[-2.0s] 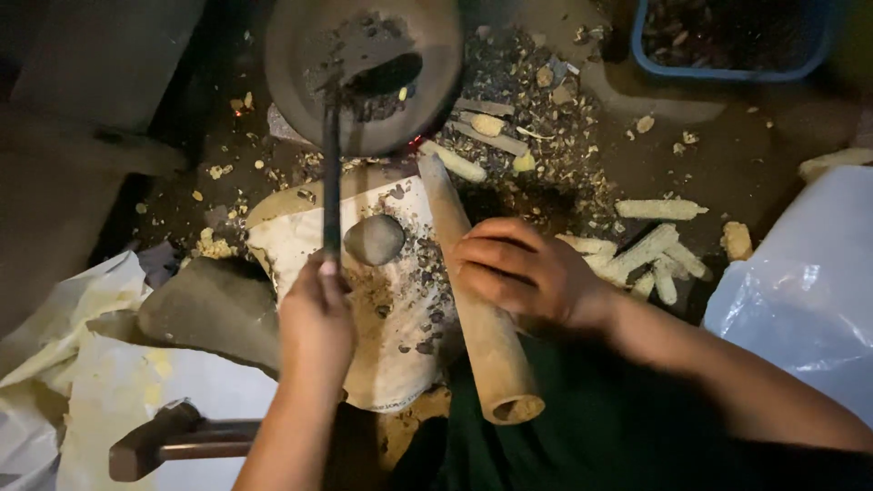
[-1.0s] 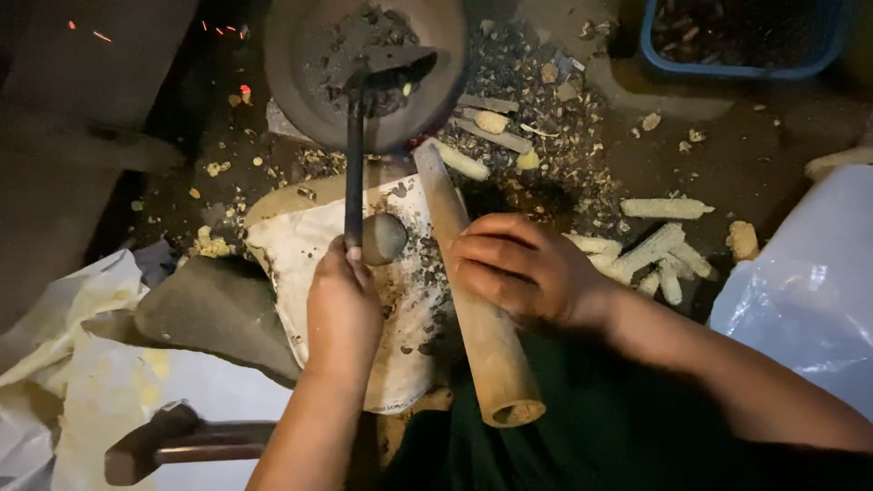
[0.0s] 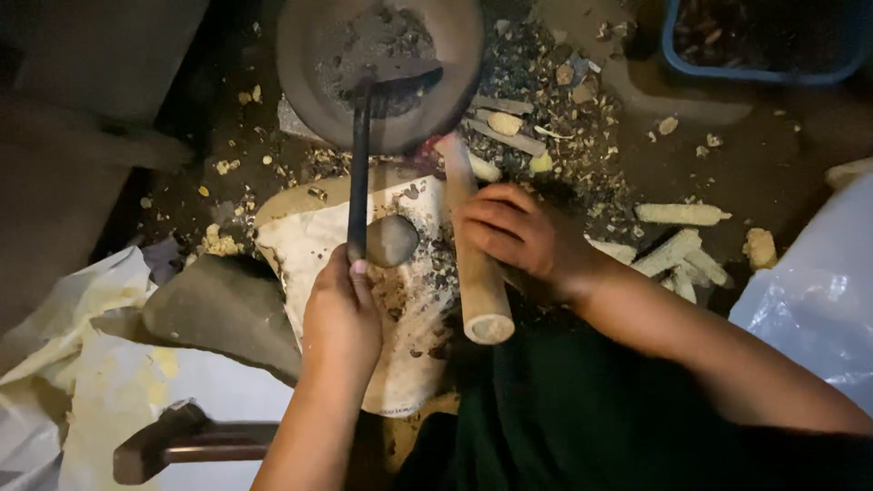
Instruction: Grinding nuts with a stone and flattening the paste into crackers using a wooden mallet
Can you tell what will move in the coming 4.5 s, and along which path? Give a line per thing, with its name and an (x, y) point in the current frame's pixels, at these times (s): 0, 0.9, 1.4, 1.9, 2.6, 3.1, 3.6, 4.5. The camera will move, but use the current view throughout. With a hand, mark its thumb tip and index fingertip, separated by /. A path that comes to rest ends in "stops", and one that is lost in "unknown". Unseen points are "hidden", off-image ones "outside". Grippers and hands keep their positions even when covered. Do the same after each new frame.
perforated metal ladle with long handle: (360, 161) (290, 142) (378, 136) (455, 13) (422, 40) (402, 7) (403, 1) (421, 27)
bamboo blowpipe tube: (472, 239) (638, 167) (545, 218) stops
left hand: (359, 264)/(360, 252) (313, 268)/(326, 251) (468, 220)/(470, 205) (404, 299)/(396, 288) (402, 291)/(387, 284) (404, 289)/(389, 281) (400, 285)/(385, 283) (382, 265)/(368, 264)
right hand: (480, 256)/(459, 227) (611, 174)/(666, 139) (462, 218)/(465, 226) (560, 101)/(544, 50) (532, 98)/(525, 67) (514, 123)/(495, 58) (516, 105)/(499, 51) (519, 138)/(504, 86)

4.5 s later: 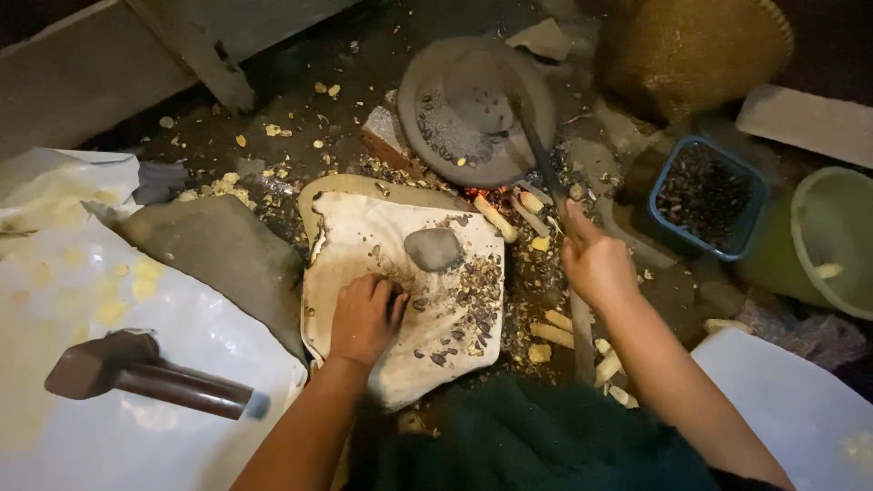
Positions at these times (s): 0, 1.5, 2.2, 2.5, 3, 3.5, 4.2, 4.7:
perforated metal ladle with long handle: (536, 150) (535, 150) (506, 164) (523, 154) (534, 150) (534, 157) (513, 167) (536, 150)

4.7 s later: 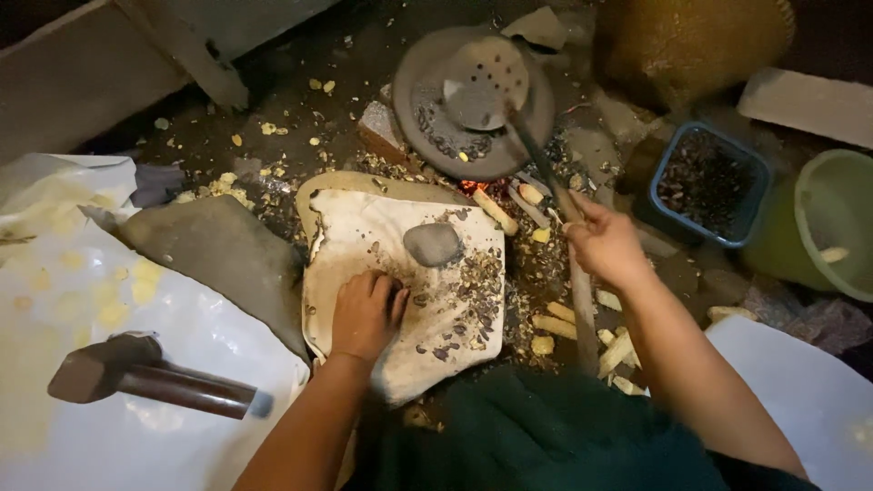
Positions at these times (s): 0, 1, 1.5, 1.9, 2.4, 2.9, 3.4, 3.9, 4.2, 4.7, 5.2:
perforated metal ladle with long handle: (527, 142) (501, 169) (497, 161) (504, 158) (503, 156) (516, 154) (516, 153) (513, 152) (490, 193) (506, 148) (489, 147)
handful of roasted nuts with yellow kernels: hidden hidden hidden hidden hidden hidden hidden (466, 118) (425, 173) (410, 228) (398, 272)
left hand: (408, 293)/(391, 288) (411, 293)/(394, 290) (410, 292)/(393, 288) (407, 291)/(393, 288) (409, 293)/(394, 289) (410, 294)/(395, 290) (413, 297)/(399, 293) (399, 284)/(386, 274) (413, 278)/(358, 241) (408, 282)/(384, 244) (403, 276)/(397, 270)
right hand: (570, 232)/(576, 204) (568, 237)/(566, 211) (559, 231)/(562, 204) (561, 234)/(567, 206) (563, 224)/(564, 197) (600, 209)/(599, 184) (602, 197)/(599, 177) (604, 220)/(593, 192) (616, 289)/(605, 241) (566, 220)/(570, 191) (448, 271)/(431, 238)

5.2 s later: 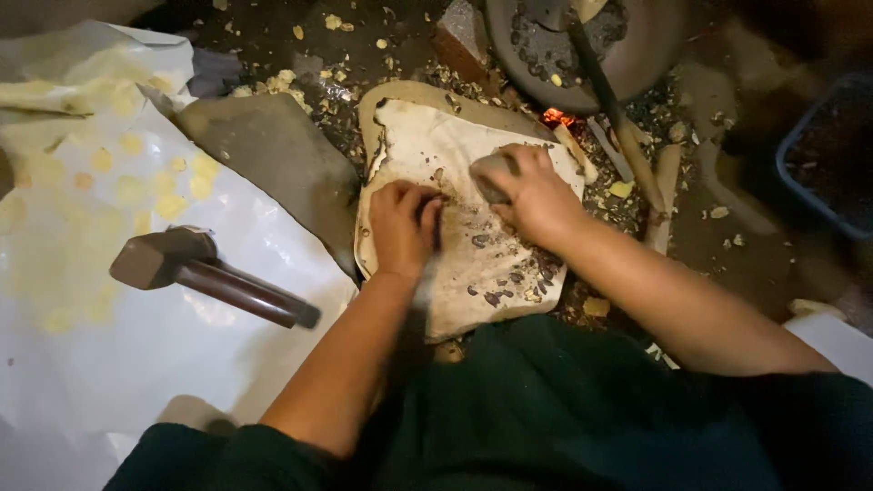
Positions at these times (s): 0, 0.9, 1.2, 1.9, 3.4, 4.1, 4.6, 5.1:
round grey stone: (495, 176) (457, 170) (452, 177) (450, 177) (490, 177) (474, 187) (496, 205) (529, 190)
handful of roasted nuts with yellow kernels: (445, 202) (445, 202) (422, 196) (428, 220) (435, 226) stops
left hand: (444, 203)/(438, 196) (416, 206)/(417, 197) (418, 205)/(418, 194) (419, 207)/(404, 188) (465, 243)/(425, 186) (464, 250)/(423, 184) (409, 214)/(417, 197) (433, 221)/(428, 208)
right hand: (496, 204)/(483, 164) (461, 182)/(467, 154) (454, 190)/(458, 160) (452, 192)/(451, 154) (488, 197)/(490, 161) (466, 204)/(470, 174) (477, 213)/(475, 205) (451, 237)/(452, 223)

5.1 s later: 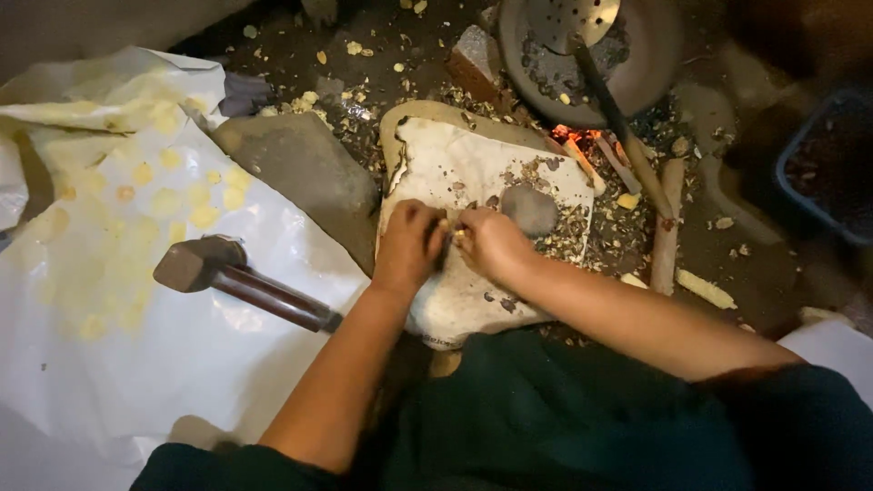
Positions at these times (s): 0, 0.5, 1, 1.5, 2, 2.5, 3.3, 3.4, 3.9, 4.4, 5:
dark brown mallet: (235, 280) (235, 280) (235, 280) (235, 280) (255, 280) (227, 214) (252, 263) (221, 251) (240, 271) (233, 278) (175, 279)
handful of roasted nuts with yellow kernels: (452, 228) (418, 229) (429, 224) (73, 198) (121, 295) (160, 263) (65, 329) hidden hidden hidden hidden
left hand: (444, 231)/(439, 218) (407, 201)/(424, 202) (412, 206)/(431, 197) (181, 151)/(194, 125) (195, 269)/(194, 256) (253, 248)/(244, 238) (198, 280)/(190, 278) (207, 271)/(195, 271) (184, 299)/(180, 305) (201, 321)/(181, 314) (174, 312)/(146, 293)
right hand: (460, 246)/(460, 234) (472, 214)/(466, 205) (467, 223)/(462, 208) (394, 239)/(387, 224) (271, 288)/(293, 259) (258, 234)/(279, 246) (265, 264)/(286, 235) (234, 261)/(264, 239) (251, 279)/(271, 249) (237, 288)/(259, 255) (186, 296)/(212, 274)

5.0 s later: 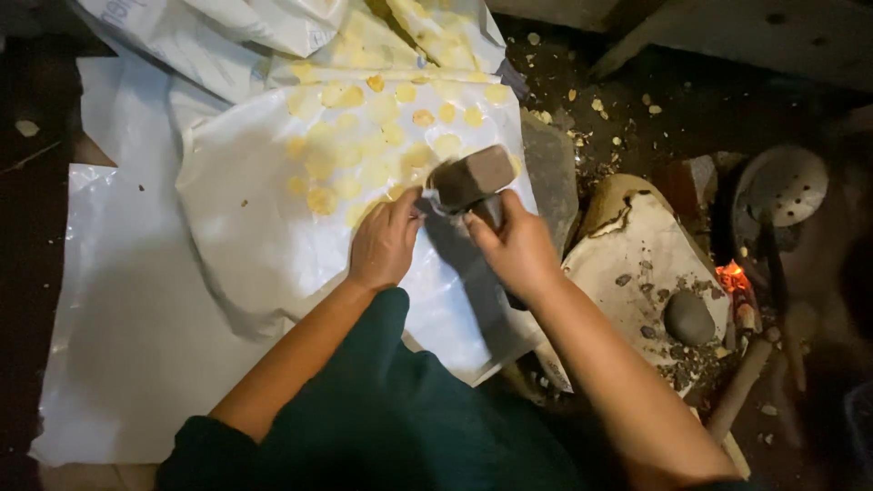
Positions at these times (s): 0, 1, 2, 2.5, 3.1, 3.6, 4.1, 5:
perforated metal ladle with long handle: (771, 252) (771, 252) (771, 252) (771, 252) (771, 252) (771, 252) (771, 252) (811, 263)
dark brown mallet: (488, 207) (455, 232) (449, 239) (449, 239) (449, 239) (438, 217) (487, 231) (487, 231)
white plastic sheet with yellow crackers: (327, 239) (327, 239) (327, 239) (326, 247) (313, 219) (326, 215) (422, 156) (495, 151)
left hand: (416, 217)/(419, 190) (388, 205)/(359, 169) (113, 210)/(52, 220) (59, 220)/(67, 231) (64, 185)/outside (369, 174)/(367, 128) (401, 130)/(394, 98) (619, 369)/(641, 355)
right hand: (469, 221)/(493, 219) (449, 244)/(473, 236) (523, 154)/(542, 152) (520, 89)/(518, 90) (559, 134)/(577, 136) (430, 255)/(449, 230) (619, 307)/(613, 297) (790, 350)/(817, 319)

